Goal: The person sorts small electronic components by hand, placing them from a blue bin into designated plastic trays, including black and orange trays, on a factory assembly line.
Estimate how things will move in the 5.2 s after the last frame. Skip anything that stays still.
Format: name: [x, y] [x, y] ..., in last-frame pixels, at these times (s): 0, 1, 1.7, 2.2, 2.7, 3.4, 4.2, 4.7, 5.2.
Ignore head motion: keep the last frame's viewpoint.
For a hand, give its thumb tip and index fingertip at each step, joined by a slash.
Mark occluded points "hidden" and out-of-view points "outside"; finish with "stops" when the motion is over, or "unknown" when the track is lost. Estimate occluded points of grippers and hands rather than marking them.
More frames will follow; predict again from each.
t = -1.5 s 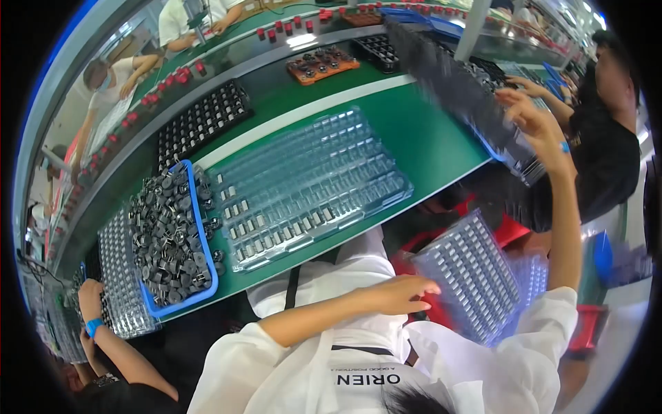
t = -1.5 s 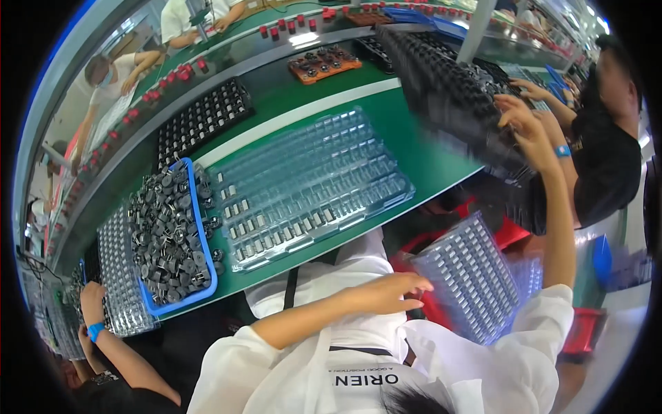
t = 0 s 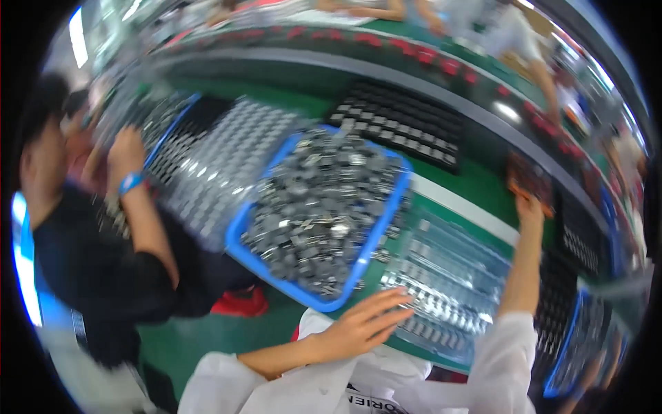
orange fixture tray: [531, 182] [443, 210] [393, 226] [407, 261] [490, 141] [511, 124] [519, 185] stops
round gray plug component: hidden [437, 157] [436, 148] [447, 167] [385, 209] [322, 244] [407, 299] [413, 304] [431, 330]
small silver metal component: hidden hidden hidden hidden hidden hidden [430, 274] [442, 285] [443, 334]
left hand: [395, 325]/[414, 310] [382, 279]/[349, 213] [339, 237]/[348, 213] [403, 190]/[409, 154] [376, 222]/[382, 197] [319, 255]/[307, 246] [405, 311]/[413, 301] [408, 316]/[417, 307] [422, 337]/[439, 303]
right hand: [545, 205]/[547, 197] [494, 217]/[483, 203] [448, 209]/[444, 204] [456, 246]/[451, 228] [499, 158]/[497, 151] [515, 139]/[511, 138] [428, 287]/[433, 273] [445, 290]/[449, 282] [444, 344]/[449, 336]

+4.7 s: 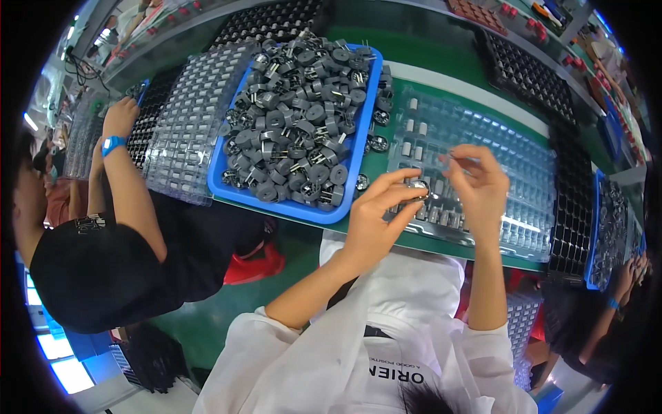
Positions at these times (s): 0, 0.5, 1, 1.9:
round gray plug component: [418, 188] [449, 214] [447, 216] [568, 170]
small silver metal component: [444, 159] [464, 218] [453, 216] [568, 171]
left hand: [417, 205]/[424, 190] [440, 226]/[447, 178] [439, 226]/[451, 187] [316, 128]/[319, 111]
right hand: [449, 165]/[451, 154] [469, 230]/[472, 217] [464, 227]/[463, 217] [568, 178]/[573, 168]

